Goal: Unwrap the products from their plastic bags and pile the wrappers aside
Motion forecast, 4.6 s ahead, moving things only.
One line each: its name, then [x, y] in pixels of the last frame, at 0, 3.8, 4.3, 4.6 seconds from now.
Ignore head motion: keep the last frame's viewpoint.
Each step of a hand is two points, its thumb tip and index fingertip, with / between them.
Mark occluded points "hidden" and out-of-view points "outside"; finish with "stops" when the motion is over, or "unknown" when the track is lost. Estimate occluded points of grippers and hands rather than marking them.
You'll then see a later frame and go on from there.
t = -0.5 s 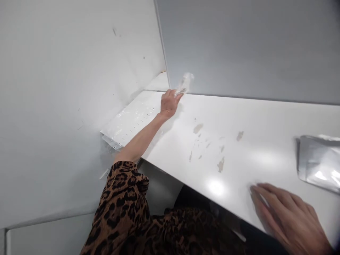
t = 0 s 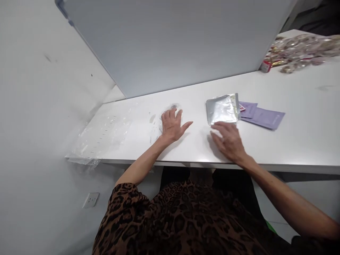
patterned purple sachet: [249, 109] [249, 109] [241, 109] [247, 103]
left hand: [192, 122]/[183, 113] [227, 117]/[226, 111] [224, 117]/[227, 110] [225, 117]/[229, 110]
right hand: [213, 133]/[209, 127] [273, 49]/[274, 42] [243, 111]/[250, 104] [242, 104]/[252, 102]

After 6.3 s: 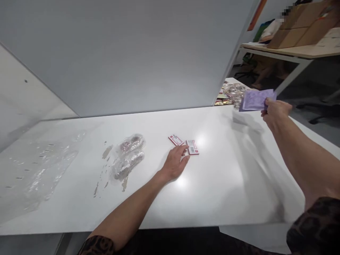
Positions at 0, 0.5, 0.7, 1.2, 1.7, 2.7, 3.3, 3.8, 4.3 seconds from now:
small red and white packet: [192, 147] [193, 147] [193, 147] [189, 146] [180, 139] [190, 144] hidden hidden hidden
small red and white packet: [176, 140] [176, 140] [176, 140] [177, 141] [177, 140] [191, 143] hidden hidden hidden
left hand: [188, 157]/[189, 149] [189, 157]/[190, 151] [182, 149]/[185, 146] [173, 146]/[175, 137] [173, 148]/[171, 132] [171, 141]/[167, 128] [174, 146]/[169, 134] [176, 145]/[173, 132] [157, 145]/[161, 138]
right hand: [263, 100]/[264, 98] [218, 101]/[216, 102] [204, 124]/[207, 129] [191, 150]/[195, 140] [181, 137]/[190, 126] [188, 140]/[198, 138] unknown

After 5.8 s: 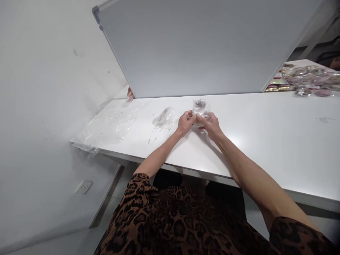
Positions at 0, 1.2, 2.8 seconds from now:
right hand: [196, 113]/[201, 114] [205, 107]/[202, 114] [228, 102]/[244, 88]

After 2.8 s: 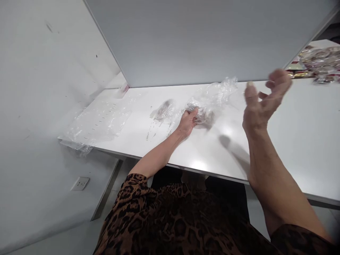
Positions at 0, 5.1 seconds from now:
clear plastic wrapper of gold and brown products: [207, 105] [235, 104]
left hand: [200, 108]/[196, 110] [240, 126]/[236, 93]

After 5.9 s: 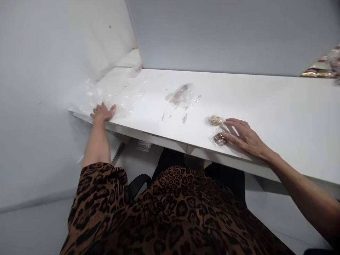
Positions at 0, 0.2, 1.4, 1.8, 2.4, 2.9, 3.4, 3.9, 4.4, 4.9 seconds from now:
clear plastic wrapper of pink products: [182, 94] [182, 94] [193, 93] [221, 92] [235, 90] [222, 90] [226, 98] [211, 140] [226, 128] [235, 119]
small pink product: hidden hidden hidden hidden hidden [206, 93] [205, 95] [204, 103] [214, 108] [212, 107]
left hand: [116, 102]/[105, 100] [117, 103]/[103, 99] [190, 81]/[190, 92] unknown
right hand: [224, 133]/[222, 123] [227, 132]/[223, 121] [209, 99]/[212, 91] [236, 81]/[231, 92] [236, 83]/[232, 89] [232, 86]/[229, 89] [295, 70]/[274, 80] [232, 84]/[221, 91] [232, 83]/[234, 94] [262, 69]/[258, 85]

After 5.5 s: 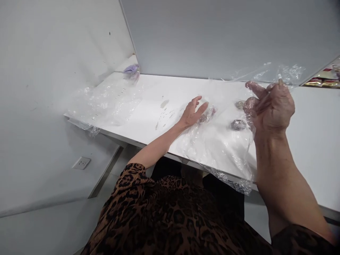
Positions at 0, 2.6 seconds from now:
clear plastic wrapper of pink products: [231, 131] [212, 145]
right hand: [277, 81]/[270, 90] [191, 110]/[197, 104]

